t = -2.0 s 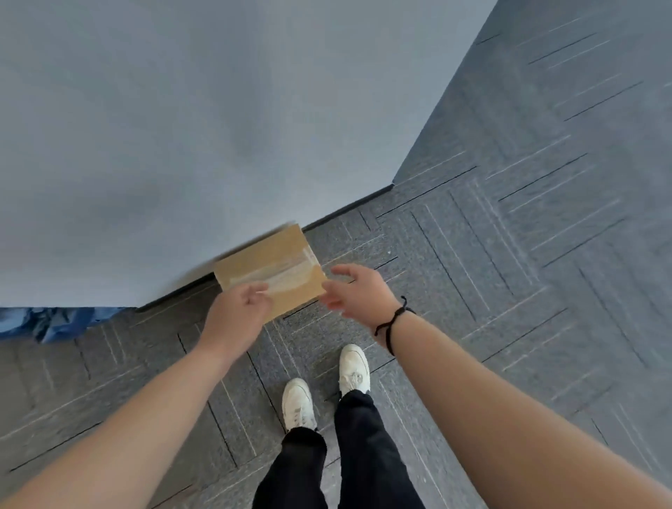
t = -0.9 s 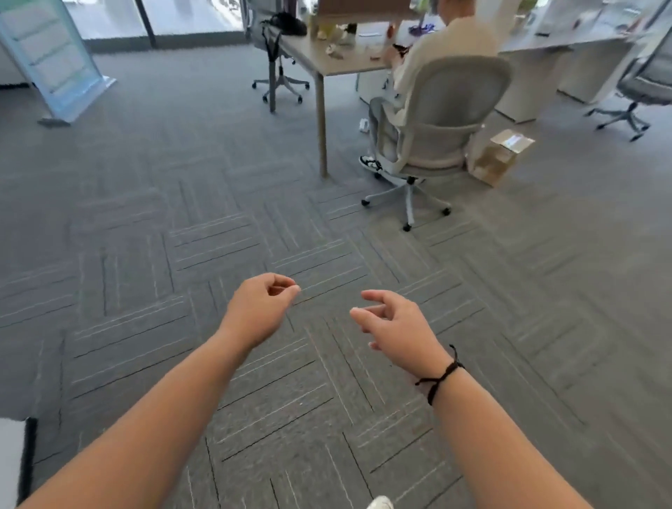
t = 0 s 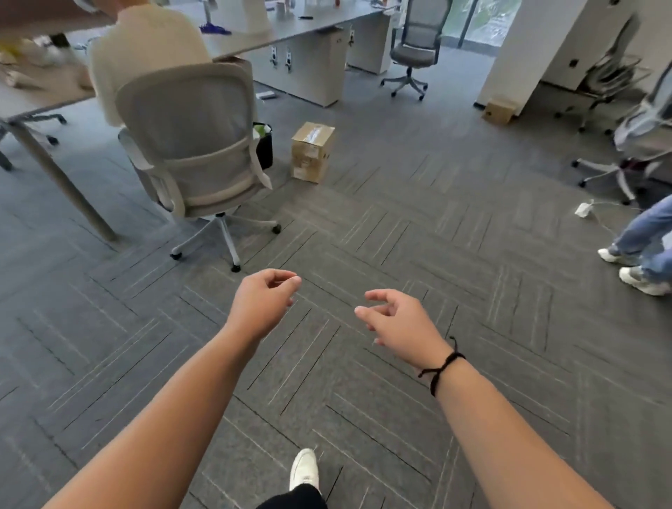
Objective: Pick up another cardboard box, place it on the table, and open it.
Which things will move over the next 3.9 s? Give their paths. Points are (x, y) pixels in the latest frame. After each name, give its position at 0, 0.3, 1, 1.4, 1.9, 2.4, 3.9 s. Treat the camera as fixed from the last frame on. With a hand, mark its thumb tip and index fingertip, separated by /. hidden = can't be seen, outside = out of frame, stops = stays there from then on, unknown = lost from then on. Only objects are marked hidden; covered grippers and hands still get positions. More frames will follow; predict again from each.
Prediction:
left hand: (295, 278)/(299, 277) (351, 192)/(353, 195) (395, 115)/(395, 117) (383, 89)/(384, 90) (364, 67)/(365, 69) (340, 59)/(341, 60) (306, 137)/(302, 145)
right hand: (356, 305)/(363, 294) (407, 210)/(411, 207) (432, 116)/(432, 117) (416, 80)/(415, 82) (390, 62)/(389, 66) (359, 50)/(358, 54) (318, 126)/(321, 128)

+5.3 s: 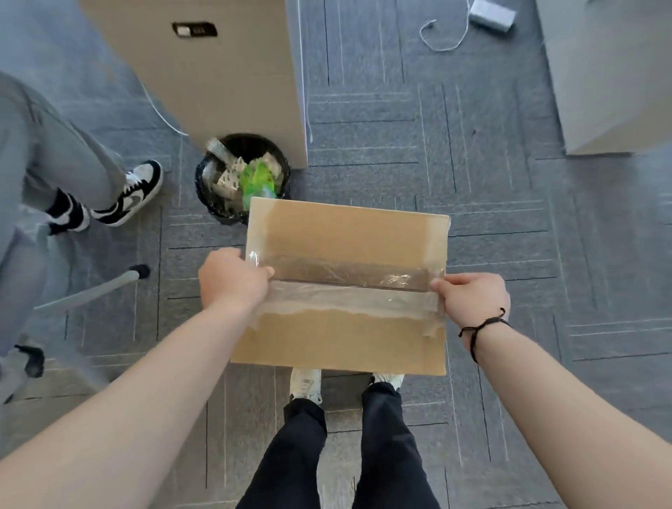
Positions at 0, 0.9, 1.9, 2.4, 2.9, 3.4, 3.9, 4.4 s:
brown cardboard box: (344, 288) outside outside outside outside outside outside outside
left hand: (271, 265)/(259, 266) outside outside outside outside outside outside outside
right hand: (435, 279)/(437, 276) outside outside outside outside outside outside outside

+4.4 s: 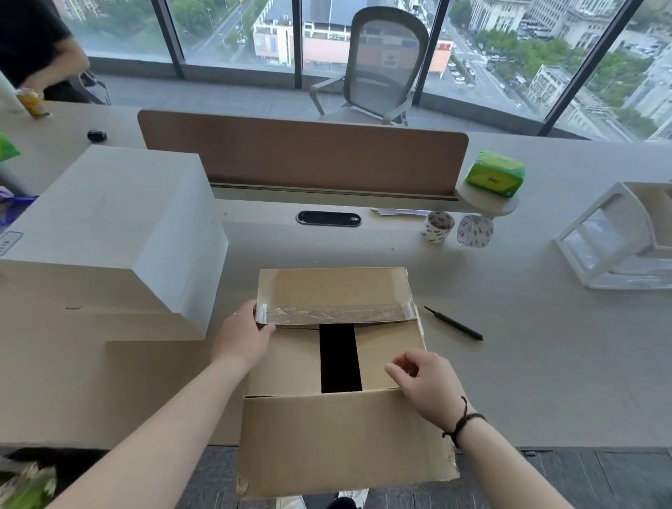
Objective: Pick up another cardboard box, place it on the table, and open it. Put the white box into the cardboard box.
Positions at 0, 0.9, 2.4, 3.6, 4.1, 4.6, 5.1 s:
brown cardboard box: (341, 367) (335, 342) (336, 341) (329, 320) stops
white box with label: (110, 226) (110, 226) (110, 226) (110, 226) (114, 219) (125, 228) (98, 236)
left hand: (270, 325)/(265, 315) (296, 271)/(284, 247) (271, 342)/(240, 295) (206, 275)/(185, 256) (71, 248)/(63, 278) (53, 249)/(32, 283) outside
right hand: (386, 367)/(390, 375) (378, 281)/(390, 254) (400, 333)/(425, 295) (275, 297)/(283, 261) (140, 171)/(177, 172) (162, 171)/(202, 157) (130, 210)/(178, 225)

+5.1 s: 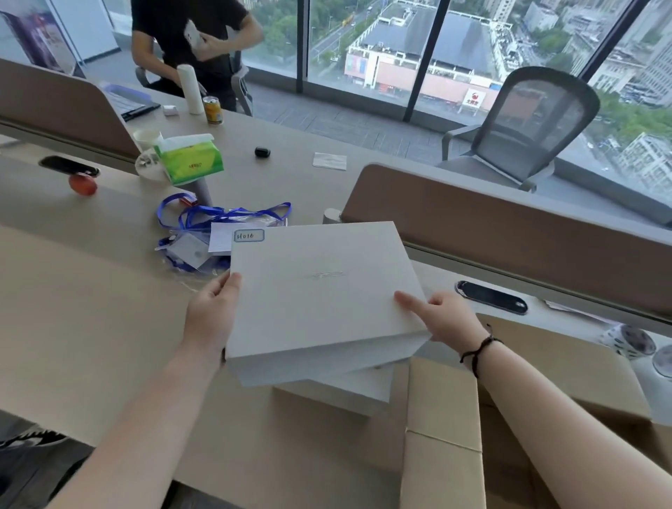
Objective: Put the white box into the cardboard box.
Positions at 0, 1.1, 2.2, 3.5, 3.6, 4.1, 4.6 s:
white box with label: (323, 294) (447, 313) outside outside outside outside outside
left hand: (239, 275)/(251, 273) (358, 282)/(366, 263) outside outside/(487, 478) outside/(490, 477) (516, 455)/(508, 430) (516, 442)/(487, 399)
right hand: (393, 292)/(426, 314) (521, 307)/(509, 312) outside (668, 508)/(662, 501) (667, 507)/(661, 502) outside/(662, 497) outside

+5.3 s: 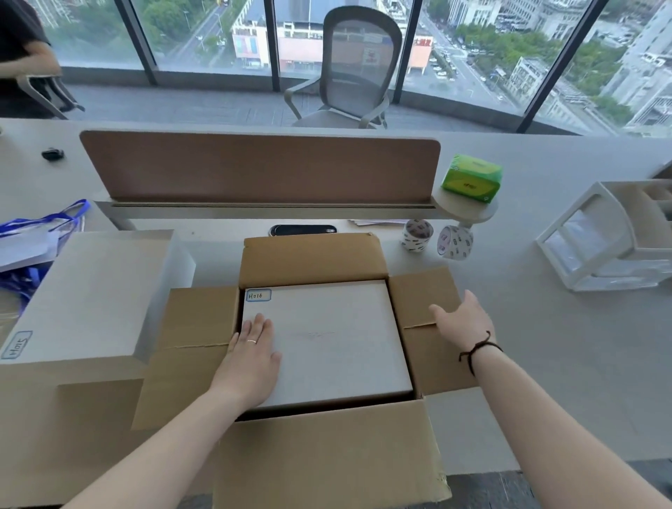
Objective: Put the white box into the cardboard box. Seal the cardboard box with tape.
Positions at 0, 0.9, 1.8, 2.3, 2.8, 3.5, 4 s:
brown cardboard box: (328, 407) (318, 398) (323, 382) (324, 390) (325, 362) (322, 347) (318, 326)
left hand: (273, 346)/(265, 315) (178, 322)/(168, 316) (261, 362)/(273, 335) (213, 412)/(239, 372) (232, 411)/(232, 388) (240, 376)/(225, 373) (249, 303)/(224, 295)
right hand: (434, 308)/(457, 297) (353, 354)/(343, 324) (358, 361)/(349, 330) (421, 401)/(401, 372) (416, 387)/(412, 376) (400, 373)/(410, 359) (375, 299)/(397, 292)

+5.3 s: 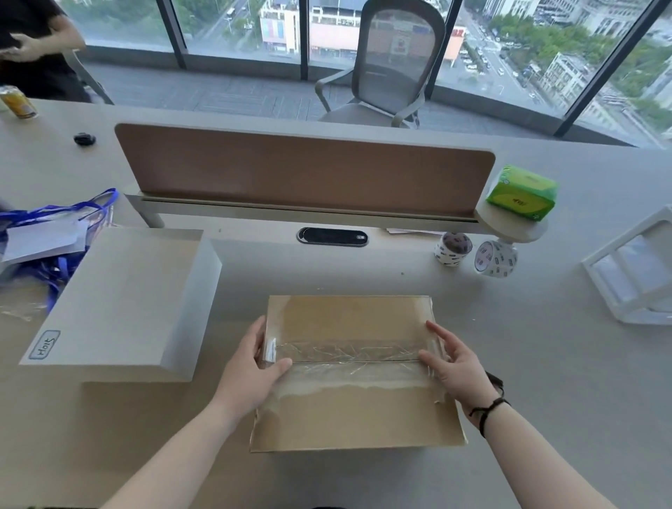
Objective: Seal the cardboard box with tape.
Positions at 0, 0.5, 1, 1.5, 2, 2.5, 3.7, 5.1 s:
brown cardboard box: (355, 369) (356, 368) (360, 367) (360, 346) stops
roll of packing tape: (496, 258) (496, 258) (496, 258) (496, 258) (496, 258) (499, 260) (515, 266) (524, 257)
left hand: (291, 363)/(267, 316) (277, 346)/(288, 319) (281, 341)/(286, 319) (380, 319)/(372, 291) (475, 291)/(467, 279) (506, 261)/(492, 250) (520, 242)/(522, 242) (534, 209)/(529, 213)
right hand: (417, 355)/(424, 322) (429, 353)/(435, 333) (432, 350)/(438, 334) (462, 334)/(463, 325) (513, 294)/(509, 293) (515, 248)/(520, 244) (533, 241)/(528, 240) (546, 229)/(540, 222)

